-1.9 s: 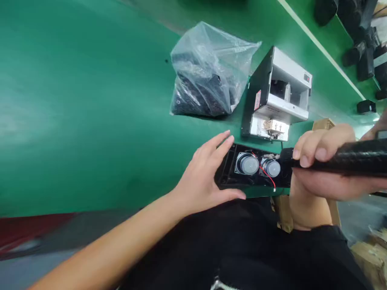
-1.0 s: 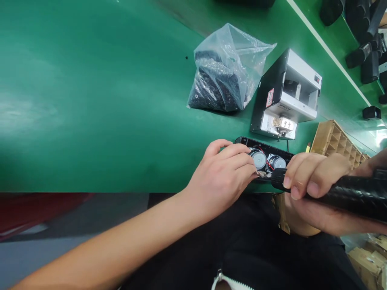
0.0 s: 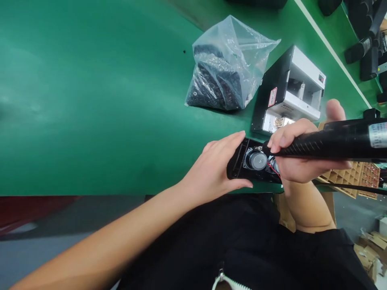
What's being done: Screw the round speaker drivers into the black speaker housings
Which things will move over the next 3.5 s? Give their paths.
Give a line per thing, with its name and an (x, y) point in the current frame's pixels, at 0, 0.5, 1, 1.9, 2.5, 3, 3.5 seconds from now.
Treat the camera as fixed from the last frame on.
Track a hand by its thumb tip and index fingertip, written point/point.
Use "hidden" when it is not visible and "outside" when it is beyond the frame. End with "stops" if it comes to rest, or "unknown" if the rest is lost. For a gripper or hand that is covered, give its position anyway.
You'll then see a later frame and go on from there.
black electric screwdriver: (333, 141) (317, 136) (319, 144) (380, 142) (374, 116) (350, 194) (314, 198)
right hand: (368, 177)/(338, 103) (340, 168)/(312, 101) (311, 170)/(275, 118) outside (380, 137)/(364, 86) outside (279, 207)/(288, 160)

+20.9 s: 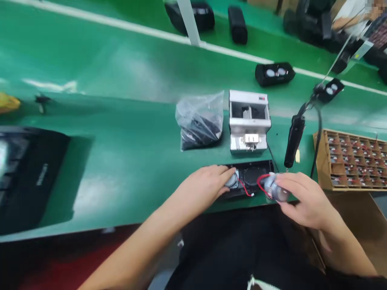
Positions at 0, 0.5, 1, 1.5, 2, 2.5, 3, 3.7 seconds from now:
round speaker driver with red wire: (232, 179) (233, 185) (233, 185) (231, 186) (229, 185) stops
round speaker driver with red wire: (275, 188) (253, 180) (253, 180) (253, 180) stops
left hand: (223, 187)/(234, 174) (226, 190)/(232, 182) (225, 187)/(231, 181) (224, 185)/(230, 181) (224, 184)/(228, 177) stops
right hand: (285, 196)/(277, 186) (257, 191)/(248, 180) (258, 187)/(250, 178) (257, 186)/(251, 180) (256, 182)/(250, 177) stops

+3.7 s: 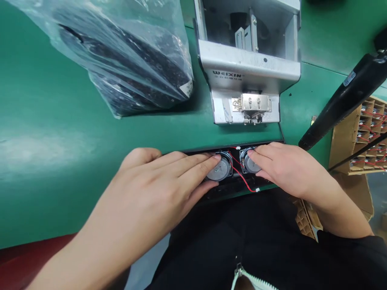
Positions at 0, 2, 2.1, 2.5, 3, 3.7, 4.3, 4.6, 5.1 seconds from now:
black electric screwdriver: (345, 98) hidden outside hidden hidden hidden hidden hidden hidden
round speaker driver with red wire: (219, 167) hidden hidden hidden (199, 152) hidden hidden hidden hidden
left hand: (211, 172)/(219, 160) (237, 166)/(244, 153) (235, 166)/(244, 152) (240, 167)/(247, 153) (239, 166)/(251, 153) (237, 166)/(240, 160) stops

